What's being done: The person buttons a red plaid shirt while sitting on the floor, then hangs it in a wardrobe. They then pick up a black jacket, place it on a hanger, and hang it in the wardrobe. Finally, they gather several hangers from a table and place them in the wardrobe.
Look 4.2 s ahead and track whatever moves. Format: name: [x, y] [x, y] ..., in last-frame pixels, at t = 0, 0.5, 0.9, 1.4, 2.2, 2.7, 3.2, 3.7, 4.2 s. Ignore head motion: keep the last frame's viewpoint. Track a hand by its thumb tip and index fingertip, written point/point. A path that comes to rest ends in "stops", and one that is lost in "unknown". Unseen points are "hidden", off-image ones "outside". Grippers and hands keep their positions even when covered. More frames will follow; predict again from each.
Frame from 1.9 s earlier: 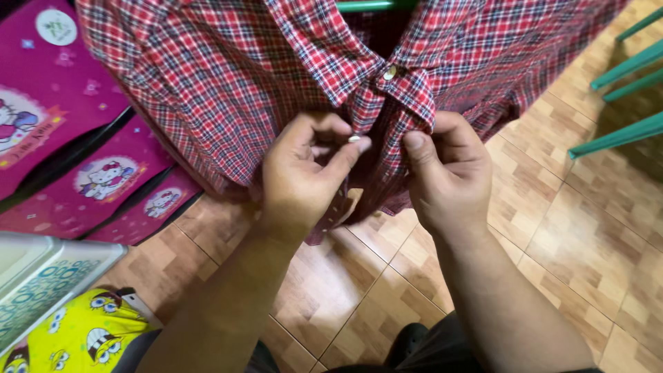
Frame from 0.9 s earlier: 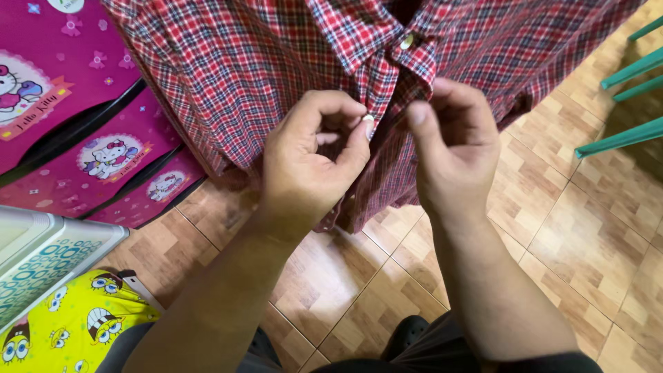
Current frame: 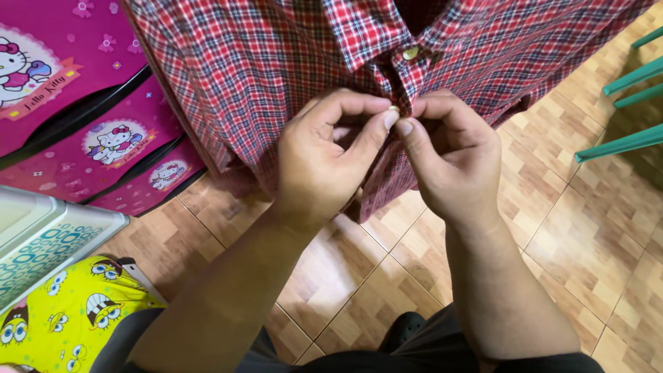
red plaid shirt: [373, 78] [366, 80] [371, 79] [375, 86] [387, 99] [373, 98] [372, 91] [371, 101] [369, 102]
left hand: [390, 116]/[385, 103] [388, 116]/[388, 105] [386, 109]/[381, 100] [386, 126]/[387, 109] [387, 115]/[378, 95] [365, 127]/[358, 115] [353, 152]/[348, 143] [353, 150]/[351, 142] [348, 148]/[345, 138]
right hand: [404, 124]/[407, 117] [417, 113]/[414, 98] [415, 112]/[412, 104] [405, 111]/[407, 100] [379, 146]/[413, 109] [384, 130]/[396, 105] [370, 143]/[373, 133] [358, 162]/[380, 142] [394, 149]/[399, 136]

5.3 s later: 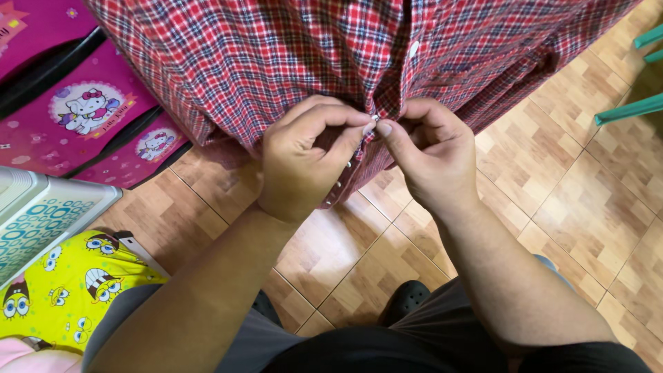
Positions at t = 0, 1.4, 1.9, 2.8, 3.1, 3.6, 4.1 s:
red plaid shirt: [363, 67] [355, 72] [356, 69] [353, 74] [352, 81] [353, 86] [355, 87]
left hand: [362, 127]/[362, 117] [352, 117]/[346, 96] [356, 117]/[361, 96] [347, 148]/[346, 139] [343, 145]/[342, 137] [331, 146]/[318, 142] [340, 154]/[337, 140]
right hand: [387, 128]/[391, 113] [365, 134]/[383, 111] [377, 116]/[399, 94] [338, 149]/[348, 127] [349, 136]/[353, 125] [363, 136]/[361, 128] [367, 154]/[366, 147]

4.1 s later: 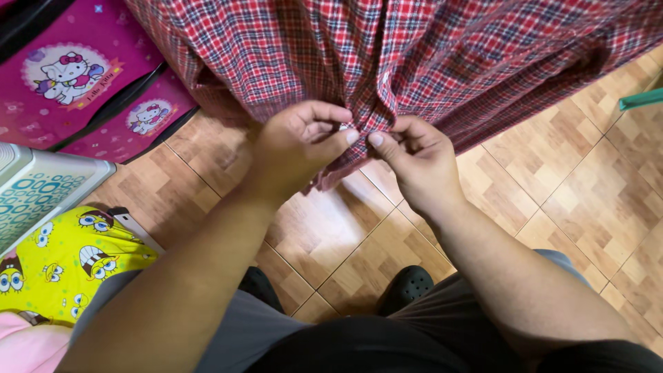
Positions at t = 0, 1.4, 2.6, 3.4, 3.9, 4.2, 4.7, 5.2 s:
red plaid shirt: [373, 62] [372, 59] [374, 62] [363, 68] [360, 73] [362, 76] [369, 79] [370, 82]
left hand: [349, 135]/[348, 120] [351, 129]/[355, 121] [355, 132]/[357, 131] [348, 146]/[341, 142] [339, 140]/[335, 131] [346, 149]/[344, 141] [345, 153]/[335, 140] [350, 152]/[346, 144]
right hand: [379, 138]/[378, 130] [382, 131]/[373, 130] [376, 132]/[385, 124] [362, 128]/[363, 124] [366, 143]/[369, 135] [364, 155]/[360, 152] [359, 155]/[362, 157] [355, 157]/[371, 154]

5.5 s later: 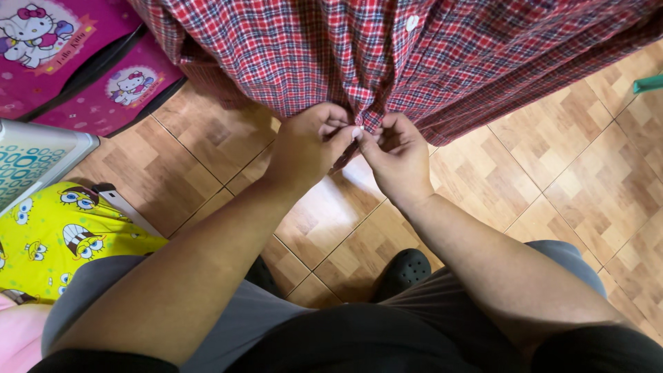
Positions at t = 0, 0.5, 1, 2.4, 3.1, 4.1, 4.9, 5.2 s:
left hand: [355, 131]/[348, 122] [356, 125]/[353, 117] [355, 129]/[348, 120] [362, 138]/[359, 140] [349, 120]/[346, 108] [330, 111]/[329, 98] [334, 113]/[324, 109] [331, 112]/[323, 105]
right hand: [360, 134]/[376, 130] [365, 129]/[376, 129] [367, 134]/[370, 126] [377, 127]/[384, 109] [357, 121]/[360, 116] [348, 113]/[348, 111] stops

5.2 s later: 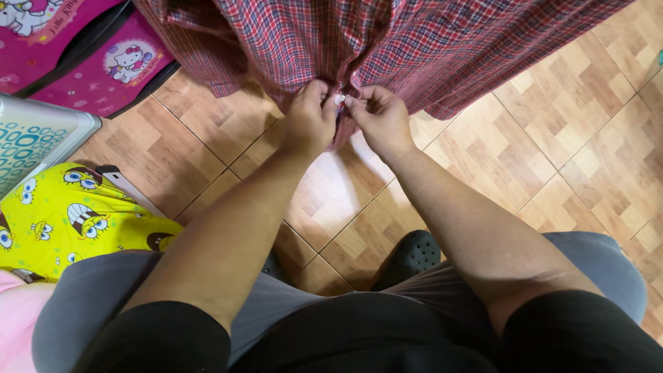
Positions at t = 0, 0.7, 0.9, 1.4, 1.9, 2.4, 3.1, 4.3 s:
red plaid shirt: [368, 44] [369, 50] [374, 52] [372, 53] [372, 57] [365, 51] stops
left hand: [334, 97]/[326, 90] [345, 93]/[346, 92] [348, 93]/[336, 84] [348, 104]/[350, 94] [343, 100]/[343, 94] [343, 95]/[345, 86] [341, 89]/[344, 80] [340, 92]/[330, 70]
right hand: [350, 101]/[352, 99] [359, 99]/[360, 103] [361, 97]/[359, 101] [362, 99]/[362, 102] [357, 97]/[360, 101] [357, 90]/[358, 94] [351, 89]/[354, 85] [352, 100]/[353, 85]

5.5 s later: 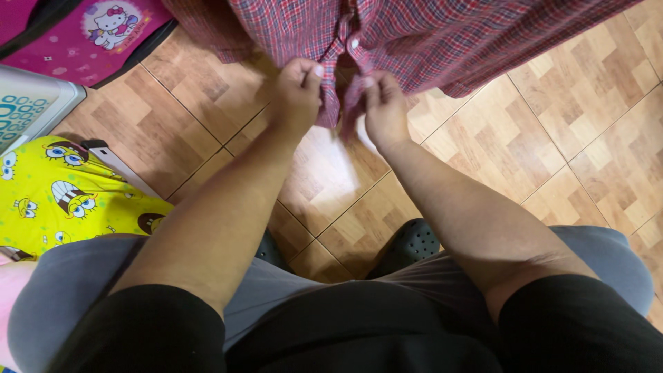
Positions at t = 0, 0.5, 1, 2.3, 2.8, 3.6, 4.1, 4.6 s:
red plaid shirt: [378, 33] [375, 32] [379, 38] [363, 42] [361, 46] [358, 53] [366, 51] [360, 48]
left hand: [321, 71]/[321, 74] [331, 89]/[332, 87] [328, 91]/[326, 88] [332, 99]/[326, 94] [330, 105]/[322, 90] [328, 97]/[331, 92] [337, 96]/[340, 89] [331, 95]/[333, 100]
right hand: [366, 83]/[364, 84] [348, 106]/[347, 89] [357, 109]/[364, 92] [338, 109]/[342, 106] [338, 112]/[339, 108] [343, 94]/[340, 97] [350, 92]/[347, 97] [344, 101]/[347, 97]

